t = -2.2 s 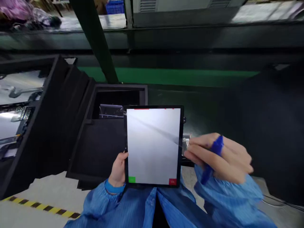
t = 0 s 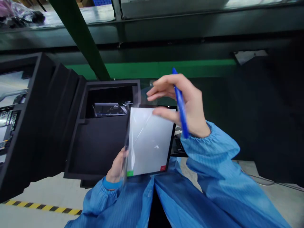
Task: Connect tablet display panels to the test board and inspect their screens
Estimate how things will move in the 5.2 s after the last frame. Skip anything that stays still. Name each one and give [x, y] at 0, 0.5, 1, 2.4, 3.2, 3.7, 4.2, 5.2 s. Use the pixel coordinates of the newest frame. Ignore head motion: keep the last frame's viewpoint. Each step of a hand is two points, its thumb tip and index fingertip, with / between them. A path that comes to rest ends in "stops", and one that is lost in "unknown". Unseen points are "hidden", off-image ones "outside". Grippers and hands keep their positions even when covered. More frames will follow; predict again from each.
tablet display panel: [150, 141] [150, 147] [147, 138] [140, 134] [142, 136] [139, 133] [140, 133] [145, 135]
blue marker pen: [181, 104] [179, 112] [204, 116] hidden [172, 197] [170, 183] [161, 197] [161, 182]
clear protective film: [139, 130] [113, 131] [147, 136] [140, 132] [142, 135] [139, 131] [140, 132] [146, 134]
left hand: [131, 150]/[131, 150] [125, 144]/[131, 145] [123, 141]/[128, 139] [120, 139]/[121, 140] [121, 143]/[128, 133] [118, 142]/[122, 141] [118, 142]/[124, 136] [122, 146]/[131, 141]
right hand: [144, 112]/[148, 87] [162, 113]/[159, 77] [191, 99]/[185, 92] unknown

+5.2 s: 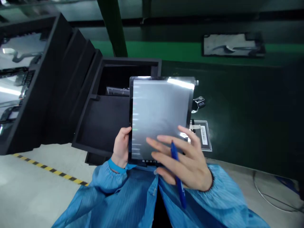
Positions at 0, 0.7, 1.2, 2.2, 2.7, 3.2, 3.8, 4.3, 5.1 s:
tablet display panel: [161, 120] [156, 117] [156, 117] [155, 117] [154, 118] [154, 117] [155, 121] [161, 122] [160, 124]
blue marker pen: [178, 174] [172, 188] [165, 192] [163, 182] [166, 189] [163, 187] [172, 151] [165, 143] [222, 157]
clear protective film: [161, 119] [157, 116] [156, 116] [155, 116] [155, 117] [154, 116] [156, 119] [161, 120] [160, 122]
left hand: [132, 127]/[143, 124] [129, 123]/[139, 117] unknown
right hand: [158, 164]/[152, 156] [156, 184]/[151, 170] [147, 184]/[144, 175] [145, 174]/[144, 167] [148, 180]/[145, 174] [145, 176]/[142, 170] [154, 143]/[151, 136] [147, 134]/[147, 125] [184, 135]/[189, 123]

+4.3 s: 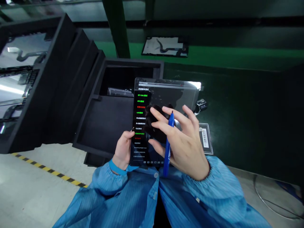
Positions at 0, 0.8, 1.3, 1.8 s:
blue marker pen: [168, 144] [228, 159] [255, 42] [222, 71]
clear protective film: [164, 122] [162, 124] [158, 124] [159, 125]
left hand: [135, 131]/[144, 128] [132, 130]/[140, 125] [135, 130]/[135, 130] [135, 131]/[134, 131]
right hand: [150, 135]/[150, 126] [189, 137]/[194, 125] [228, 27]/[209, 31] [190, 64]/[190, 75]

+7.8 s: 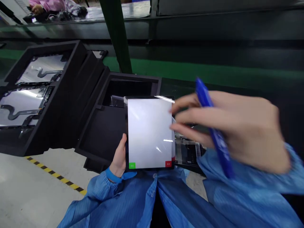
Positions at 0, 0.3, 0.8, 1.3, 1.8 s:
tablet display panel: [151, 133] [158, 139] [160, 149] [164, 148] [173, 149]
blue marker pen: hidden [180, 93] [188, 113] [189, 96] [192, 93]
clear protective film: [151, 132] [131, 135] [119, 128] [117, 120] [112, 119]
left hand: [127, 134]/[137, 132] [133, 136]/[144, 136] [132, 138]/[144, 132] [130, 138]/[130, 126] [131, 140]/[123, 127]

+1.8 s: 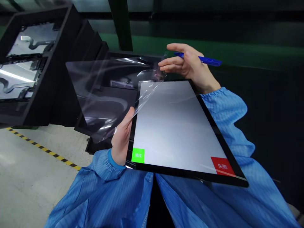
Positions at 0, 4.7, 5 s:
tablet display panel: [173, 124] [153, 112] [154, 113]
blue marker pen: [199, 60] [179, 133] [160, 128]
clear protective film: [112, 94] [153, 111] [154, 112]
left hand: [131, 116]/[123, 103] [130, 112]/[139, 111] [130, 112]/[137, 109]
right hand: [182, 49]/[168, 47] [146, 126]/[149, 120] [146, 125]/[144, 117]

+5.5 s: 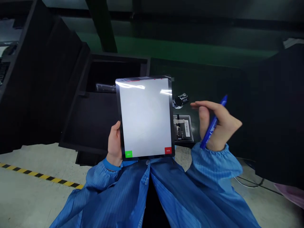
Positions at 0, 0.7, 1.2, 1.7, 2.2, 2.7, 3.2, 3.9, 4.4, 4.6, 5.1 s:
tablet display panel: [146, 118] [141, 120] [141, 106] [146, 149] [139, 124] [145, 124] [145, 124] [145, 124] [143, 117] [154, 42] [149, 29]
blue marker pen: [214, 123] [190, 128] [198, 140] [186, 96] [197, 100] [180, 113] [175, 116] [196, 107] [195, 106] [194, 108] [191, 108]
clear protective film: [146, 117] [141, 118] [141, 104] hidden hidden hidden hidden hidden hidden hidden hidden
orange flex cable: hidden hidden hidden hidden [176, 118] [164, 121] [160, 120] [179, 120] stops
left hand: [119, 120]/[125, 120] [117, 121]/[119, 118] [128, 127]/[126, 122] [129, 133]/[146, 134] [120, 114]/[139, 113] [153, 115]/[157, 113] [150, 118]/[153, 120] [125, 106]/[126, 105] [132, 104]/[128, 102] [131, 48]/[131, 37] [151, 16]/[147, 21]
right hand: [199, 106]/[193, 102] [181, 119]/[177, 117] [172, 127]/[167, 125] [161, 109]/[174, 75] [173, 104]/[183, 96] [158, 117]/[170, 109] [157, 118]/[168, 112] [176, 103]/[181, 100] [188, 101]/[188, 88] [191, 102]/[183, 94] [191, 101]/[182, 98]

